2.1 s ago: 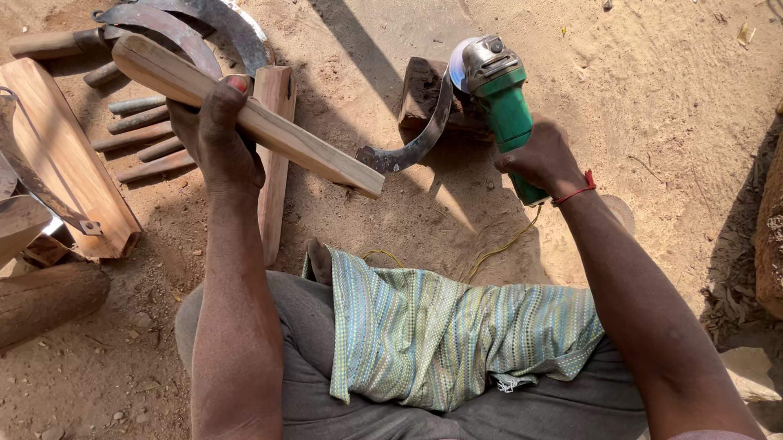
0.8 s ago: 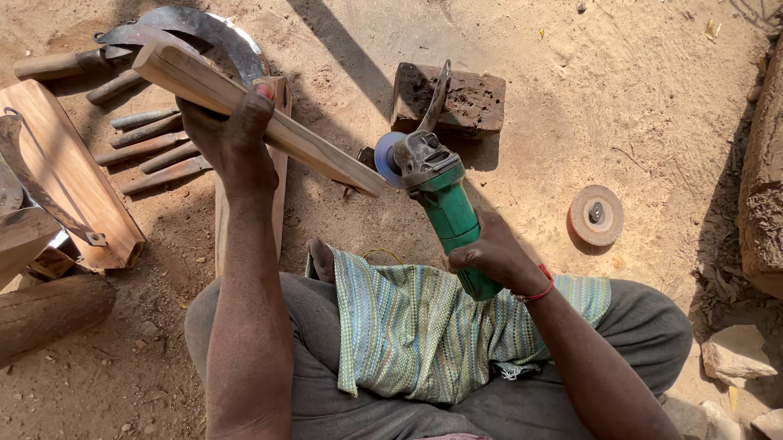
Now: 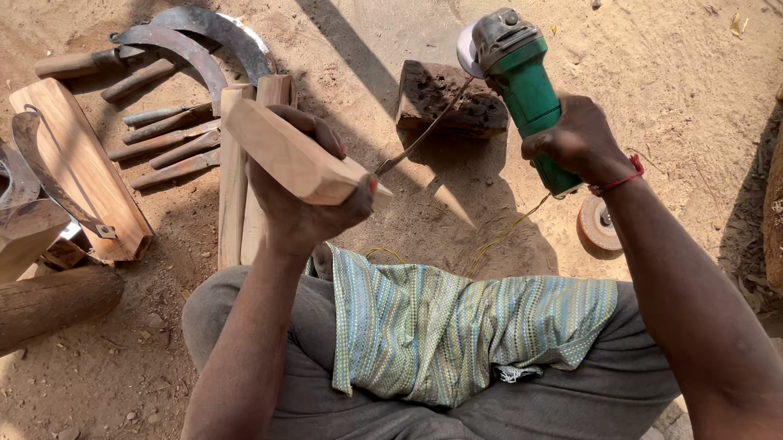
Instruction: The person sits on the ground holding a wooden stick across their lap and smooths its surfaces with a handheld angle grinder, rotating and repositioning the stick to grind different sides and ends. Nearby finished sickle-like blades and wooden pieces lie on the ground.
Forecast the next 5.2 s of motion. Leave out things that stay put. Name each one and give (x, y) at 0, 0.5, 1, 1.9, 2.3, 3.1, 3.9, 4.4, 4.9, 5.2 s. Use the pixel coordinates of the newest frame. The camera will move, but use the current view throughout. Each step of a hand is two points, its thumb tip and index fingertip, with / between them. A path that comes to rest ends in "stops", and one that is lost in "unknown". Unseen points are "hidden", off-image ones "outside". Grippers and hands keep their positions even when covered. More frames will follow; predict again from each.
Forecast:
green angle grinder: (524, 92) (479, 198) (481, 198) (509, 157) (524, 158) (460, 174) (500, 125) (470, 180) (561, 150) (658, 120)
wooden base with curved blade: (306, 159) (450, 288) (453, 289) (461, 289) (458, 285) (259, 118) (388, 251) (445, 288) (495, 239) (394, 33)
left hand: (367, 182)/(312, 130) (490, 325)/(485, 323) (503, 327)/(492, 324) (515, 333)/(500, 328) (510, 324)/(495, 321) (266, 101)/(211, 64) (431, 263)/(384, 206) (482, 316)/(475, 309) (515, 255)/(496, 193) (442, 105)/(338, 3)
right hand: (528, 151)/(537, 129) (508, 250)/(499, 217) (502, 247)/(501, 213) (501, 218)/(518, 190) (520, 212)/(533, 195) (470, 227)/(474, 199) (513, 186)/(517, 158) (485, 228)/(492, 201) (541, 183)/(546, 168) (607, 177)/(615, 136)

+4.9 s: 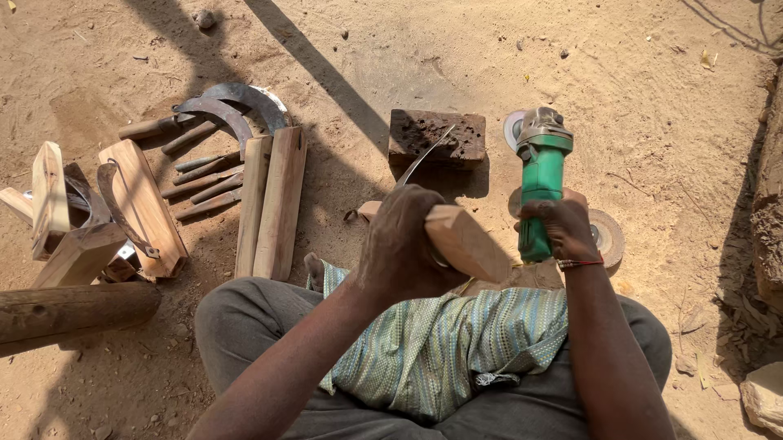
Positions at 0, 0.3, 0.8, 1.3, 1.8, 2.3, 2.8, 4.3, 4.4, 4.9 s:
green angle grinder: (541, 177) (605, 142) (650, 142) (667, 147) (647, 157) (586, 204) (595, 206) (569, 194) (572, 198) (572, 157)
wooden base with curved blade: (440, 238) (363, 87) (389, 19) (399, 65) (417, 41) (268, 130) (57, 190) (91, 203) stops
wooden base with curved blade: (252, 205) (252, 205) (252, 205) (252, 205) (252, 205) (252, 205) (252, 205) (203, 163) (230, 161) (407, 259)
left hand: (478, 261)/(446, 203) (410, 139)/(315, 70) (433, 90)/(350, 23) (427, 121)/(368, 58) (445, 125)/(398, 62) (303, 159)/(252, 117) (152, 197)/(122, 178) (226, 173)/(240, 178) (266, 203)/(265, 194) (426, 310)/(406, 267)
right hand: (525, 208)/(532, 195) (566, 193)/(573, 159) (599, 189)/(612, 160) (615, 187)/(619, 165) (608, 190)/(605, 180) (567, 184)/(573, 173) (568, 198)/(577, 183) (550, 184)/(558, 170) (551, 182)/(557, 169) (551, 206)/(557, 187)

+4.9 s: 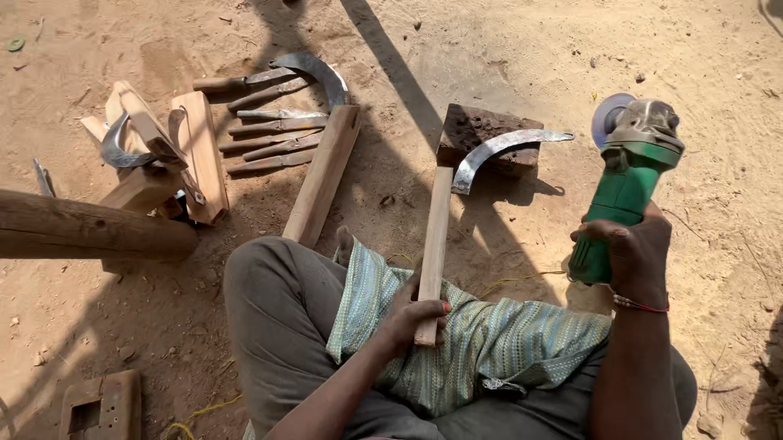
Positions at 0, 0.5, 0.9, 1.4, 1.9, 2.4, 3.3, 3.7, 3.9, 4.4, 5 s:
green angle grinder: (628, 183) (557, 185) (554, 193) (556, 187) (543, 194) (540, 195) (518, 198) (519, 193) (571, 196) (584, 188) (559, 184)
wooden base with curved blade: (434, 254) (451, 235) (448, 236) (440, 234) (439, 239) (438, 251) (427, 262) (421, 282) (429, 284) (424, 285) (446, 293)
left hand: (443, 307)/(431, 262) (439, 295)/(432, 240) (436, 296)/(431, 242) (427, 264)/(419, 288) (452, 238)/(431, 228) (450, 260)/(439, 247) (440, 269)/(425, 256) (438, 287)/(419, 276) (443, 293)/(421, 278) (443, 265)/(415, 262) (457, 263)/(438, 251)
right hand: (594, 230)/(605, 212) (553, 232)/(563, 198) (553, 237)/(560, 194) (546, 236)/(560, 198) (543, 240)/(557, 198) (536, 245)/(550, 203) (522, 248)/(540, 211) (517, 242)/(540, 212) (542, 235)/(571, 209) (553, 224)/(583, 198) (536, 232)/(570, 175)

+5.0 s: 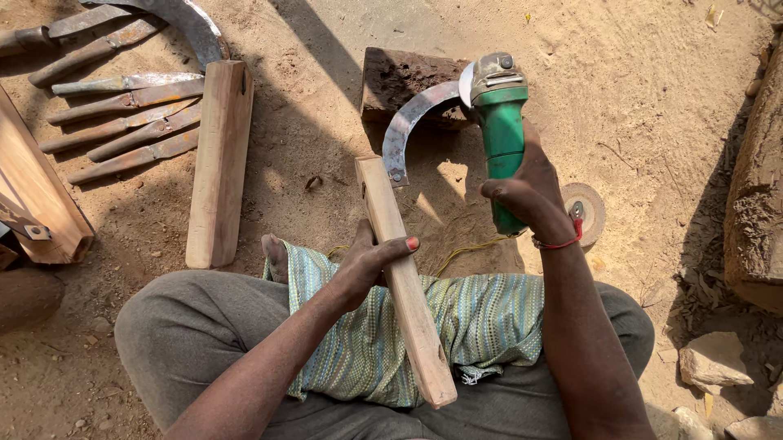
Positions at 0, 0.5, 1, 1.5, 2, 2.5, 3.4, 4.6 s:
green angle grinder: (502, 132) (486, 133) (493, 135) (457, 144) (440, 173) (444, 173) (444, 165) (458, 147)
wooden base with curved blade: (401, 275) (412, 276) (409, 277) (385, 267) (374, 264) (366, 258) (376, 257) (383, 263)
left hand: (409, 244)/(382, 224) (427, 247)/(391, 228) (416, 247)/(390, 225) (396, 243)/(377, 220) (385, 239)/(372, 221) (379, 237)/(377, 232) (389, 237)/(366, 216) (396, 245)/(369, 221)
right hand: (484, 189)/(512, 120) (481, 186)/(508, 125) (476, 190)/(504, 123) (459, 206)/(475, 134) (454, 223)/(455, 150) (456, 231)/(456, 158) (454, 217)/(465, 145) (461, 196)/(478, 136)

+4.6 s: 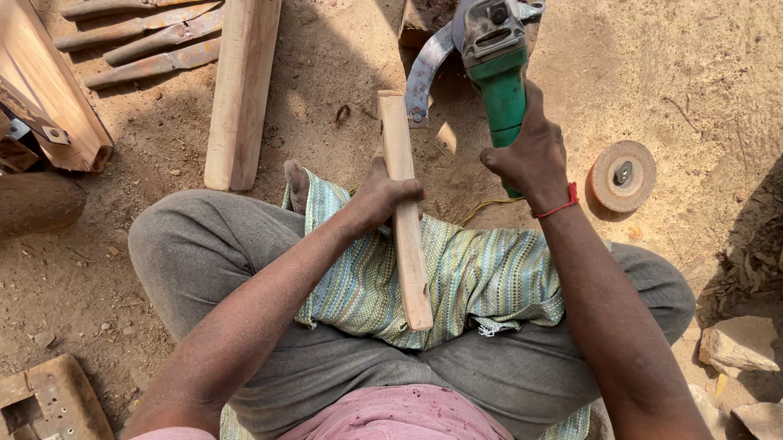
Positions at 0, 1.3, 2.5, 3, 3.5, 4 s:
green angle grinder: (502, 88) (550, 68) (550, 61) (552, 57) (531, 53) (543, 65)
wooden base with curved blade: (404, 208) (402, 217) (393, 186) stops
left hand: (420, 190)/(394, 163) (417, 198)/(395, 174) (574, 71)/(565, 105) (580, 50)/(586, 68) (565, 36)/(569, 53) (580, 56)/(576, 78)
right hand: (496, 145)/(526, 77) (516, 129)/(559, 62) (526, 121)/(577, 76) (539, 136)/(579, 33) (533, 128)/(561, 28) (537, 141)/(569, 50)

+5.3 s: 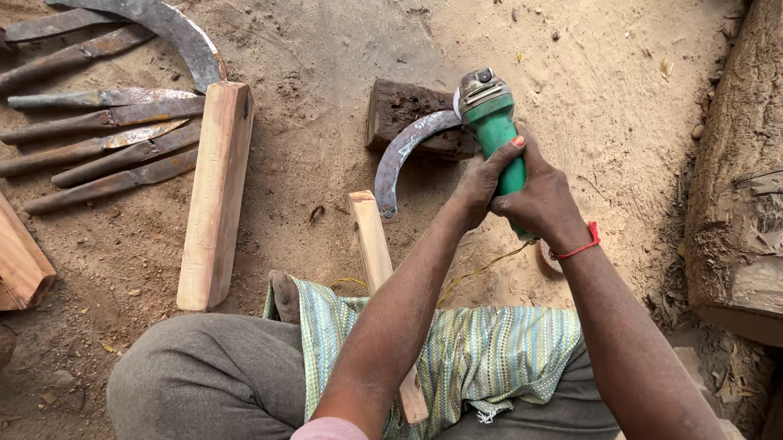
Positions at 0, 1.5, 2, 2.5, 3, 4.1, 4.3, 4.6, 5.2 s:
green angle grinder: (499, 144) (458, 157) (457, 159) (460, 152) (448, 139) (468, 156) (487, 162) (451, 161) (415, 171)
left hand: (514, 146)/(518, 150) (479, 169)/(479, 170) (482, 175)/(486, 172) (487, 167)/(487, 166) (472, 148)/(477, 149) (503, 149)/(497, 158) (509, 167)/(502, 174) (482, 170)/(476, 176) (441, 206)/(428, 167)
right hand: (497, 205)/(516, 124) (477, 222)/(478, 167) (479, 227)/(479, 152) (480, 220)/(478, 146) (471, 209)/(464, 133) (474, 216)/(497, 172) (478, 224)/(503, 179) (458, 229)/(476, 188) (477, 312)/(514, 232)

